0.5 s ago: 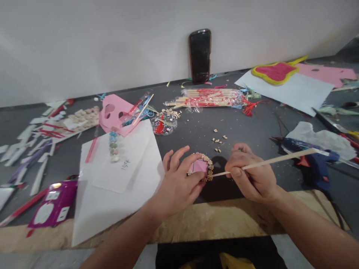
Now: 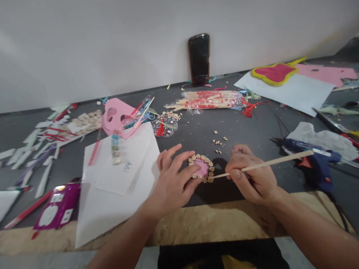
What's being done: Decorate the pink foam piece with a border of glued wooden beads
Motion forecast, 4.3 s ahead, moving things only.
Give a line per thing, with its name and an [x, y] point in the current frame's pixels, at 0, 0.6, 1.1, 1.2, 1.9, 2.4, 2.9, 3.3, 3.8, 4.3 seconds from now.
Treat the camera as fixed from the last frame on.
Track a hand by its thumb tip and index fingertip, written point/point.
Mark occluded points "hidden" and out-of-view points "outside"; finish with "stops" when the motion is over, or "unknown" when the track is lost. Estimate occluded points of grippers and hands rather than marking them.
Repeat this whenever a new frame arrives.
long wooden stick: [264, 164] [263, 163] [267, 163] [267, 163] [267, 158] [262, 162] [249, 164] [249, 164] [264, 152] [191, 150]
small wooden bead: hidden hidden hidden hidden [198, 178] [198, 178] [197, 180] [175, 164] [180, 159] [172, 154]
left hand: [196, 175]/[199, 169] [198, 181]/[201, 175] [202, 182]/[206, 177] [202, 181]/[206, 177] [196, 177]/[199, 174] [196, 179]/[200, 176] [195, 180]/[199, 177] [172, 165]/[176, 162] [178, 159]/[180, 155] [176, 157]/[178, 154]
right hand: [232, 169]/[230, 178] [234, 169]/[231, 179] [235, 168]/[231, 178] [235, 168]/[231, 178] [241, 162]/[232, 168] [235, 166]/[225, 169] [225, 168]/[220, 175] [225, 168]/[219, 175] [251, 156]/[239, 168] [199, 155]/[195, 154]

